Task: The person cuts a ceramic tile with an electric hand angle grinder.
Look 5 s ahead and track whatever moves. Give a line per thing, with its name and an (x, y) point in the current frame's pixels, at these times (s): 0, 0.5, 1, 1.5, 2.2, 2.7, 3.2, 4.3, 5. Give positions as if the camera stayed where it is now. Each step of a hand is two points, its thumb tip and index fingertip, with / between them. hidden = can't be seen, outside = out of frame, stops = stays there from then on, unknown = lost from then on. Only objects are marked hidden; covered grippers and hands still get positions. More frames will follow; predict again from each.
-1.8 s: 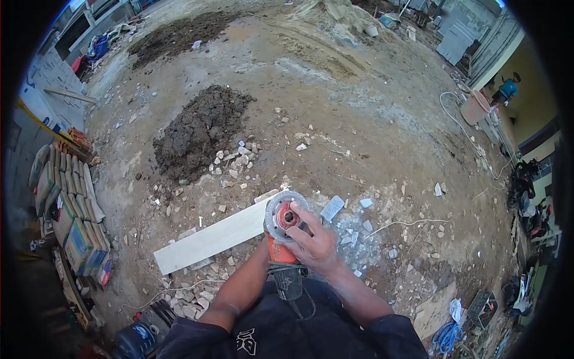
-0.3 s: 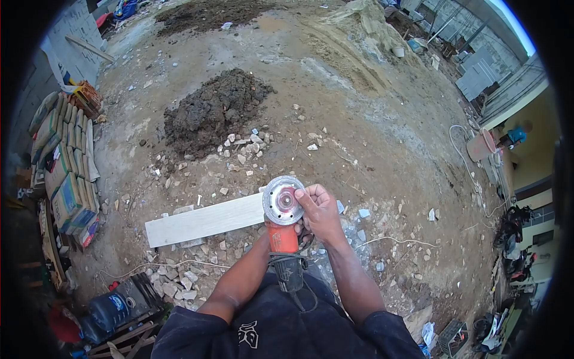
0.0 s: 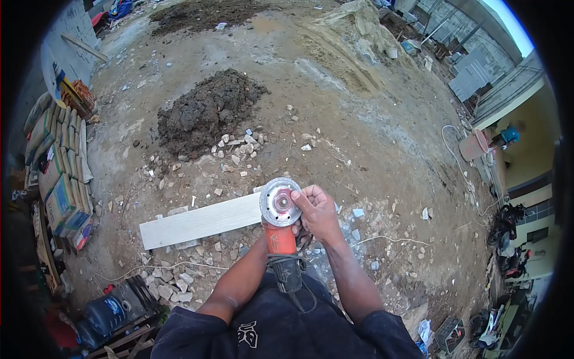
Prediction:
left hand: (264, 204)/(294, 223) (270, 206)/(294, 224) (267, 214)/(293, 225) (277, 206)/(294, 210) (273, 202)/(288, 195) (269, 200)/(287, 193) (280, 199)/(295, 194) (273, 200)/(299, 205) (263, 197)/(298, 195)
right hand: (296, 192)/(298, 199) (293, 197)/(296, 202) (332, 205)/(333, 205) (313, 211)/(313, 202) (293, 213)/(291, 201) (298, 217)/(293, 205) (293, 213)/(293, 203) (308, 205)/(303, 200) (306, 208)/(301, 199)

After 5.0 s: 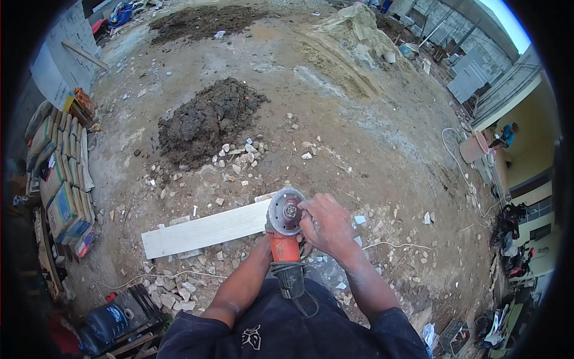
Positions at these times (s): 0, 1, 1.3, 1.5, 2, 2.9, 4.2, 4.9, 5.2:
orange angle grinder: (285, 246) (301, 262) (303, 261) (313, 265) (317, 265) (316, 295) (312, 269) (334, 225) (330, 249)
left hand: (266, 206)/(300, 204) (285, 209)/(309, 205) (294, 226)/(311, 223) (302, 223)/(316, 228) (310, 231)/(320, 235) (316, 290)/(312, 269) (302, 250)/(315, 243) (252, 254)/(243, 257) (221, 251)/(214, 247)
right hand: (308, 216)/(304, 207) (302, 219)/(321, 219) (351, 186)/(335, 198) (357, 226)/(348, 219) (374, 244)/(358, 221) (360, 262)/(357, 269) (356, 228)/(329, 226) (323, 236)/(324, 232) (320, 254)/(332, 247)

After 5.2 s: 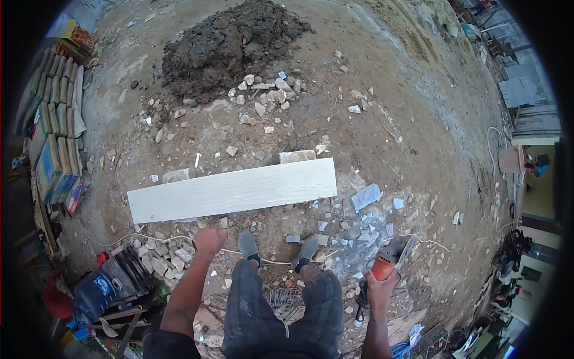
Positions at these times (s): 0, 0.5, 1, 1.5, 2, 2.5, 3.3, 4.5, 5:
orange angle grinder: (383, 267) (326, 243) (339, 274) (222, 317) hidden hidden hidden hidden (32, 170)
left hand: (227, 233)/(218, 225) (237, 202)/(227, 186) (310, 326)/(294, 301) (127, 314)/(136, 302) (128, 338)/(134, 338) (156, 336)/(141, 300) (97, 322)/(101, 315) outside (83, 274)/(84, 272)
right hand: (369, 271)/(385, 264) (313, 246)/(327, 240) (316, 284)/(324, 265) (202, 302)/(186, 273) (36, 88)/outside unknown

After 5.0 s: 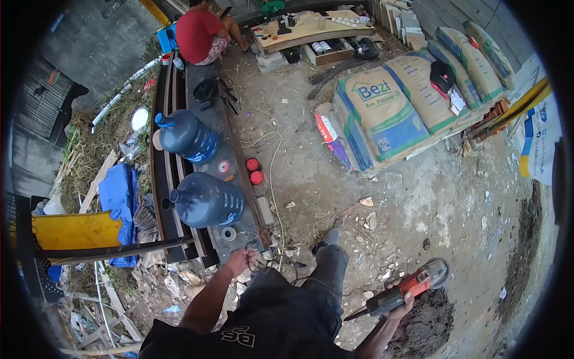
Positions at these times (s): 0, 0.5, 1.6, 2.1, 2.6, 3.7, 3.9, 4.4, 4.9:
orange angle grinder: (413, 285) hidden (340, 185) (325, 193) hidden hidden hidden hidden (341, 193)
cream power strip: hidden hidden (265, 148) (264, 151) (279, 179) (279, 187) (280, 188) (275, 187) (274, 188)
left hand: (246, 249)/(248, 250) (269, 154)/(270, 153) (282, 153)/(282, 149) (272, 158)/(270, 151) (278, 172)/(264, 171) (282, 199)/(275, 199) (283, 199)/(275, 198) (279, 197)/(270, 197) (271, 209)/(267, 211)

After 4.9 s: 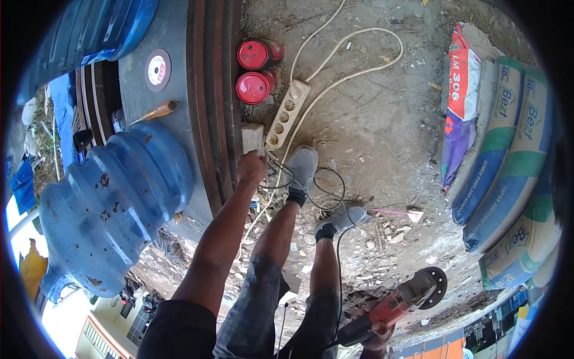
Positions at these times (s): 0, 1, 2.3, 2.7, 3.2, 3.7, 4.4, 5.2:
orange angle grinder: (393, 307) (403, 315) (398, 301) (405, 294) (404, 358) outside outside outside
left hand: (265, 160)/(256, 159) (262, 142)/(253, 141) (276, 143)/(266, 140) (279, 141)/(273, 138) (354, 266)/(356, 230) outside outside/(196, 358) (210, 352)/(208, 345)
right hand: (376, 326)/(381, 300) (400, 324)/(395, 306) (396, 314)/(387, 295) (401, 308)/(393, 288) outside/(394, 351) outside outside outside

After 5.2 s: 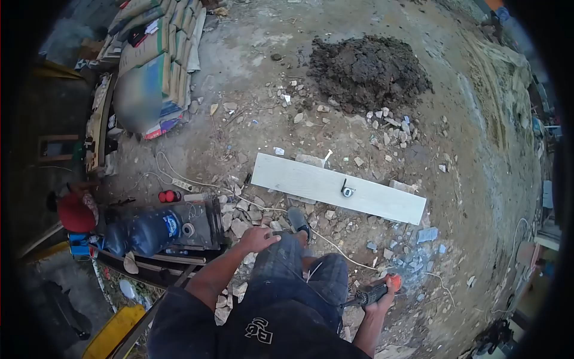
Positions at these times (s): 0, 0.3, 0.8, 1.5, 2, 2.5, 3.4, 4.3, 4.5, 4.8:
orange angle grinder: (381, 289) (423, 273) (420, 235) (415, 233) (405, 227) (415, 233) (403, 220) (421, 221) (424, 219) (423, 209)
left hand: (277, 238)/(267, 237) (318, 255)/(308, 258) (359, 247)/(352, 244) (402, 249)/(401, 236) (393, 241)/(395, 228) (391, 233)/(395, 223) (399, 220)/(406, 219) (418, 217)/(421, 222) (414, 219)/(411, 214) (393, 220)/(402, 204)
right hand: (390, 280)/(384, 278) (431, 263)/(425, 262) (420, 230)/(416, 234) (410, 233)/(409, 229) (396, 232)/(398, 225) (402, 236)/(403, 233) (398, 236)/(402, 224) (412, 233)/(420, 224) (414, 229)/(419, 223) (414, 218)/(419, 214)

